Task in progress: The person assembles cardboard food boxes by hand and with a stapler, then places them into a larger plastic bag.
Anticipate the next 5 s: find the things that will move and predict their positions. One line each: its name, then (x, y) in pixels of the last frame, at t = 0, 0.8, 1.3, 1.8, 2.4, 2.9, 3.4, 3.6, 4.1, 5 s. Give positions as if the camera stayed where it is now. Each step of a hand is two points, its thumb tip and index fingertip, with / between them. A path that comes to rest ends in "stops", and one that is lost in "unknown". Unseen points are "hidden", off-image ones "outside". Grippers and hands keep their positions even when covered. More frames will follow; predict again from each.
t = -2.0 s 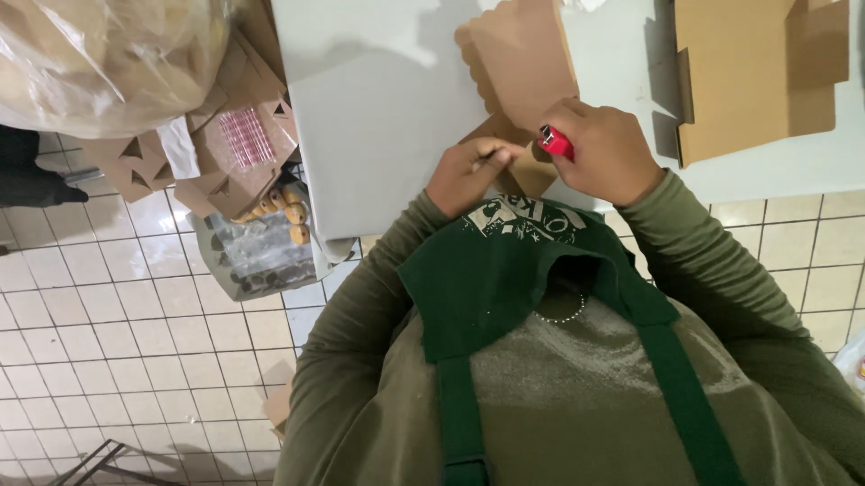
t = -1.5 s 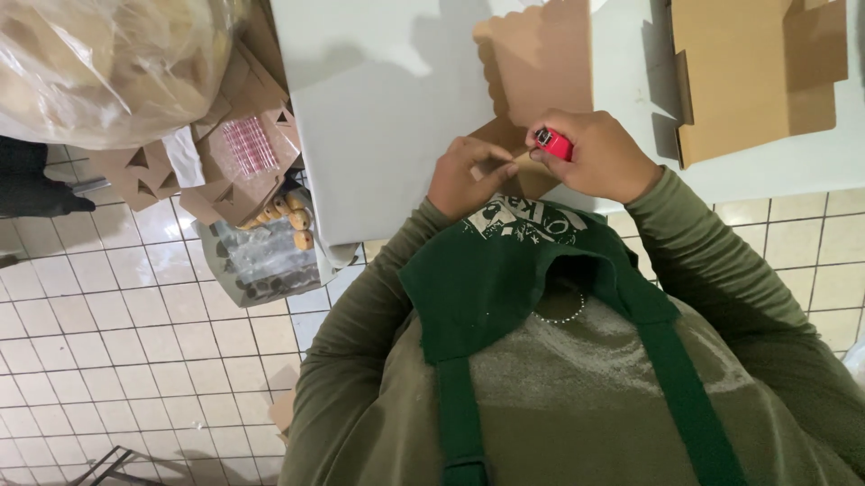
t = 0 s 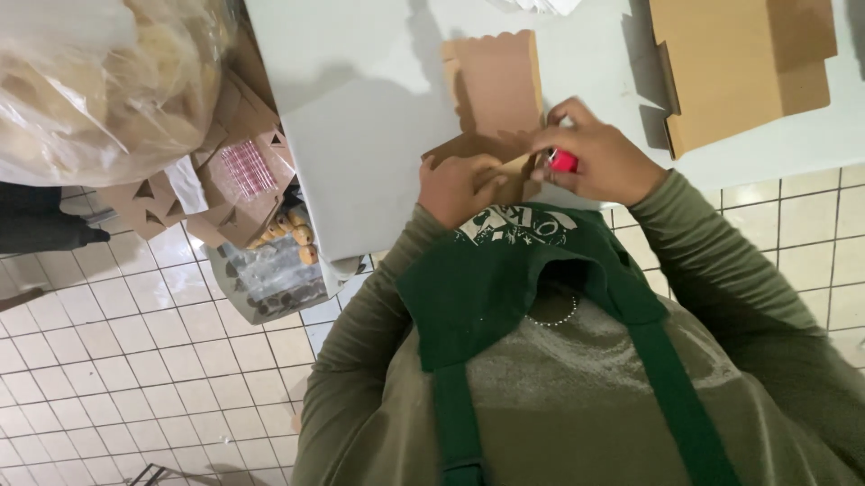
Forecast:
brown cardboard food box: (487, 124) (479, 116) (455, 114) (488, 129) (500, 124) (494, 126) (490, 129) (488, 128) (489, 128) (431, 155)
red stapler: (561, 161) (568, 129) (563, 114) (548, 110) (547, 127) (533, 117) (528, 117) (525, 119) (529, 103) (556, 133)
left hand: (500, 182)/(494, 169) (496, 176)/(491, 139) (499, 158)/(503, 132) (493, 164)/(505, 141) (510, 162)/(509, 155) (503, 164)/(505, 164) (504, 164)/(500, 164) (507, 165)/(503, 163) (509, 166)/(500, 168) (485, 156)/(490, 151)
right hand: (548, 185)/(531, 154) (545, 149)/(533, 112) (530, 124)/(543, 107) (511, 131)/(532, 117) (536, 100)/(538, 104) (523, 83)/(524, 94) (517, 87)/(518, 96) (515, 89)/(515, 100) (506, 92)/(514, 114) (534, 119)/(540, 113)

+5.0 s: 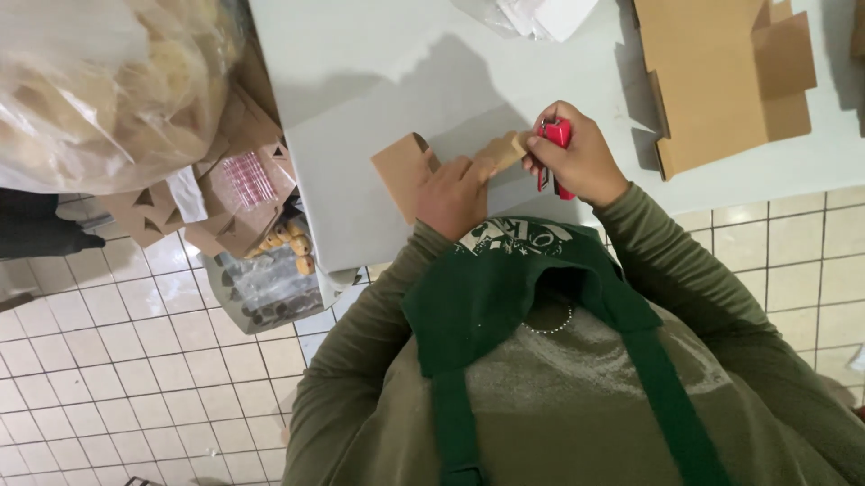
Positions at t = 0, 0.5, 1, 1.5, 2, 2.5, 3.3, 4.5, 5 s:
brown cardboard food box: (432, 169) (428, 173) (437, 177) (435, 184) (504, 173) (522, 138) (503, 154) (496, 158) (506, 134)
red stapler: (553, 151) (538, 169) (542, 136) (526, 124) (589, 160) (543, 165) (535, 174) (530, 168) (613, 104)
left hand: (484, 171)/(490, 166) (508, 184)/(507, 177) (519, 180)/(514, 178) (521, 186)/(508, 167) (422, 184)/(432, 162) (448, 171)/(440, 142) (483, 187)/(481, 194) (524, 209)/(513, 205) (480, 180)/(472, 183)
right hand: (533, 137)/(538, 132) (521, 187)/(519, 173) (549, 100)/(551, 100) (508, 112)/(519, 119) (560, 149)/(553, 101) (519, 180)/(523, 150) (510, 195)/(509, 181) (513, 121)/(510, 137) (611, 73)/(612, 69)

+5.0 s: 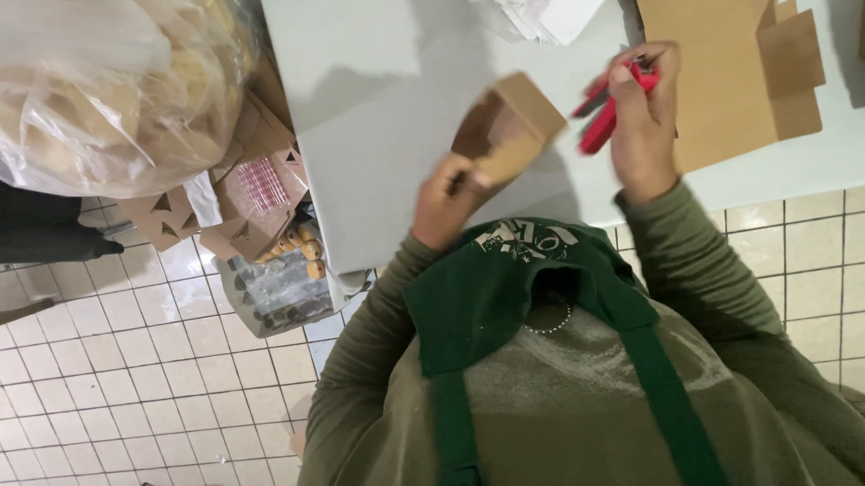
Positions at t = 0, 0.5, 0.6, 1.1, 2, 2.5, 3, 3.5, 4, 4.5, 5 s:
brown cardboard food box: (506, 131) (455, 123) (487, 141) (463, 170) (382, 114) (359, 108) (359, 108) (359, 108) (370, 119) (365, 127) (378, 122)
red stapler: (611, 105) (598, 158) stops
clear plastic bag of paper liners: (538, 19) (538, 19) (538, 19) (538, 19) outside outside outside (519, 23) (527, 17) stops
white paper liner: hidden hidden hidden hidden hidden hidden hidden outside (403, 160) (389, 156) (391, 148)
left hand: (483, 182)/(476, 185) (384, 147)/(410, 132) (399, 151)/(423, 142) (428, 158)/(435, 154) (362, 128)/(362, 133) (376, 177)/(343, 167) (410, 138)/(378, 112) (479, 33)/outside (368, 182)/(346, 162) (408, 206)/(387, 186) (396, 191)/(372, 178)
right hand: (607, 75)/(608, 72) (524, 179)/(553, 108) (509, 167)/(532, 98) (498, 129)/(484, 130) outside (489, 27)/(499, 10) (523, 10)/outside outside (423, 143)/(410, 124) (418, 165)/(406, 162) (471, 118)/(458, 105)

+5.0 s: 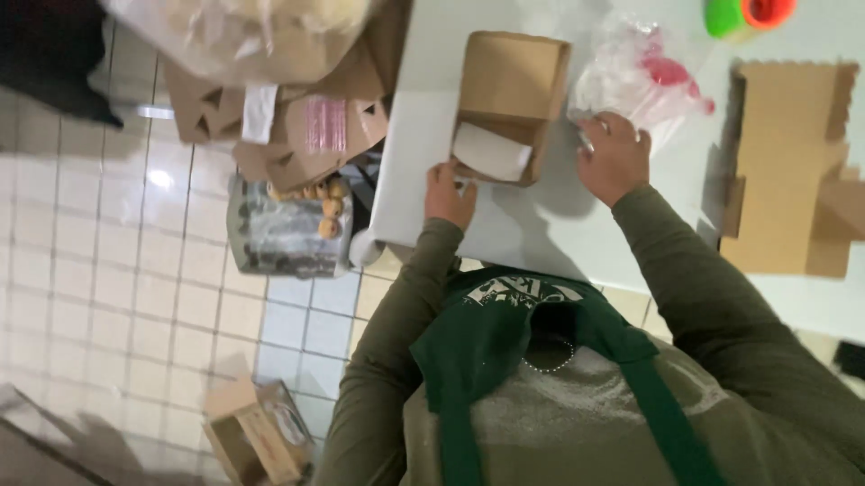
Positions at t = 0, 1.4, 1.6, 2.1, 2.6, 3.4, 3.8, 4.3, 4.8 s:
brown cardboard food box: (507, 111) (599, 71) stops
brown cardboard box blank: (792, 169) (800, 164) (803, 170) (831, 169) (732, 139) (642, 205) (652, 195) (657, 194) (650, 202)
left hand: (475, 182)/(457, 161) (533, 157)/(526, 127) (564, 145)/(557, 114) (574, 145)/(569, 113) (712, 161)/(731, 120) (610, 195)/(617, 187) (618, 195)/(630, 188) (612, 204)/(618, 194) (611, 222)/(618, 211)
right hand: (588, 144)/(582, 128) (754, 192)/(755, 207) (737, 203)/(733, 203) (860, 215)/(860, 207) (767, 195)/(758, 193) (672, 220)/(671, 211) (641, 231)/(644, 221) (642, 229)/(644, 215) (642, 222)/(641, 219)

